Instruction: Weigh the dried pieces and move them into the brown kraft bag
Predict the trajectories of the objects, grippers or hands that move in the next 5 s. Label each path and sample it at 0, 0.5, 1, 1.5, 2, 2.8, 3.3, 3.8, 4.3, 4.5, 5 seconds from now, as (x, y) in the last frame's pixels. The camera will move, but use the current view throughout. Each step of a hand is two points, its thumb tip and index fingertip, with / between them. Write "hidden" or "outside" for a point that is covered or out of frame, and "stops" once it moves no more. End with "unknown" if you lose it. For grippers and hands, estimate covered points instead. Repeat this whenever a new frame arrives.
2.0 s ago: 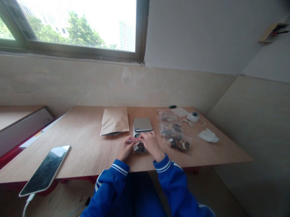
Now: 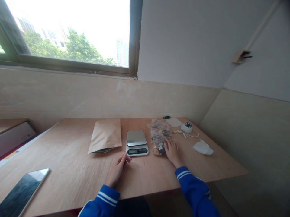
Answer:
clear zip bag with red seal: (159, 148) (160, 147) (159, 147) (160, 146) (159, 146) (160, 146) (160, 148) (140, 156) (112, 165) (111, 166) (117, 166)
brown kraft bag with red label: (106, 136) (106, 136) (106, 136) (106, 136) (108, 133) (109, 142) stops
left hand: (127, 153)/(131, 161) (127, 153)/(131, 161) (121, 154)/(125, 157) (106, 157)/(97, 147) (98, 146)/(100, 145) (89, 109)/(94, 113) (115, 161)/(118, 156) (130, 157)/(134, 163) (118, 161)/(120, 165) (117, 159)/(120, 165) (124, 165)/(125, 173)
right hand: (166, 144)/(165, 139) (166, 144)/(165, 139) (167, 144)/(165, 139) (167, 144)/(165, 140) (167, 143)/(165, 140) (168, 144)/(165, 140) (168, 144)/(166, 141) (146, 151)/(145, 153) (119, 163)/(116, 166) (118, 163)/(117, 166) (129, 156)/(129, 160)

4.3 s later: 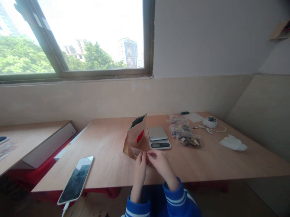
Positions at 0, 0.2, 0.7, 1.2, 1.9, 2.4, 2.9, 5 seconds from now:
clear zip bag with red seal: (141, 155) (141, 156) (146, 156) (155, 149) (140, 152) (141, 153) (145, 150) (143, 151)
left hand: (146, 151)/(147, 156) (145, 150)/(147, 155) (153, 155)/(153, 162) (154, 160)/(150, 152) (148, 155)/(141, 147) (149, 156)/(143, 150) (149, 156)/(145, 149) (139, 152)/(143, 146)
right hand: (147, 154)/(145, 156) (146, 153)/(145, 156) (156, 148)/(155, 151) (161, 137)/(160, 139) (147, 149)/(142, 150) (147, 155)/(143, 154) (151, 146)/(145, 147) (150, 155)/(137, 152)

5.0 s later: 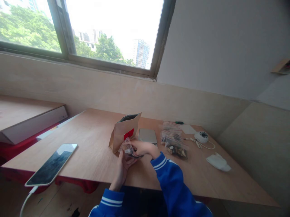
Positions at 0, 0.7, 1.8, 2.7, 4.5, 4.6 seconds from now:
clear zip bag with red seal: (128, 149) (130, 150) (130, 148) (129, 150) (121, 150) (121, 150)
handful of tan and dark dried pieces: hidden hidden (135, 141) (130, 109) hidden hidden
left hand: (124, 149)/(130, 145) (126, 151)/(127, 147) (122, 150)/(125, 145) (122, 150)/(123, 147) (110, 156)/(113, 150) (111, 155)/(114, 150)
right hand: (134, 154)/(122, 149) (130, 156)/(125, 148) (136, 142)/(131, 140) (130, 109)/(129, 106) unknown

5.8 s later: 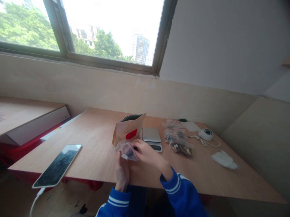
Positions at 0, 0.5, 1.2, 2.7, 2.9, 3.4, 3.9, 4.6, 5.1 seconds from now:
clear zip bag with red seal: (127, 151) (135, 144) (139, 144) (132, 146) (134, 144) (136, 143) (134, 147) (134, 147) (130, 149)
handful of dried pieces: hidden (135, 150) (134, 150) (129, 117) hidden hidden hidden hidden hidden
tan dried slice: hidden hidden hidden hidden hidden (130, 150) hidden hidden (145, 114)
left hand: (119, 151)/(125, 145) (134, 156)/(132, 146) (133, 154)/(133, 144) (125, 151)/(125, 146) (124, 151)/(125, 145) (130, 151)/(129, 143) (130, 152)/(126, 155) (126, 151)/(124, 152) (122, 151)/(119, 152)
right hand: (134, 150)/(127, 149) (138, 146)/(136, 133) (134, 151)/(132, 145) (133, 120)/(128, 120) (142, 123)/(136, 119) (137, 145)/(133, 144) (130, 154)/(127, 150) (140, 147)/(138, 143) (145, 117)/(144, 113)

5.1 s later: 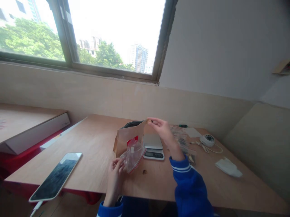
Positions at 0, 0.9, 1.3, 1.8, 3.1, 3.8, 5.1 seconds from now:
clear zip bag with red seal: (132, 157) (134, 152) (147, 156) (140, 150) (146, 163) (140, 163) (132, 163)
left hand: (124, 159)/(120, 160) (124, 158)/(120, 158) (137, 165)/(135, 158) (131, 159)/(131, 158) (135, 162)/(137, 162) (131, 161)/(131, 161) (123, 162)/(125, 162)
right hand: (147, 124)/(145, 120) (148, 140)/(146, 137) (155, 139)/(151, 142) (160, 143)/(157, 142) (138, 159)/(137, 158) (134, 160)/(133, 158) (138, 167)/(135, 165)

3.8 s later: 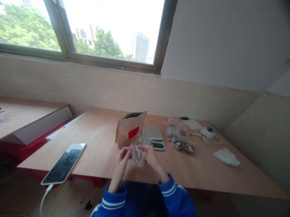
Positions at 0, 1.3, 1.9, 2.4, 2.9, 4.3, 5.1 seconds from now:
clear zip bag with red seal: (140, 152) (133, 153) (100, 152) (104, 147) (104, 146) (102, 149) (102, 149)
clear zip bag with red seal: (184, 145) (184, 145) (184, 145) (184, 145) (184, 145) hidden (142, 155)
left hand: (132, 150)/(132, 150) (125, 151)/(127, 151) (91, 159)/(87, 157) (114, 150)/(112, 143) (106, 150)/(111, 146) (89, 149)/(78, 147) (142, 150)/(142, 156)
right hand: (135, 149)/(134, 148) (139, 156)/(136, 155) (145, 162)/(144, 163) (145, 155)/(143, 157) (133, 112)/(131, 114) unknown

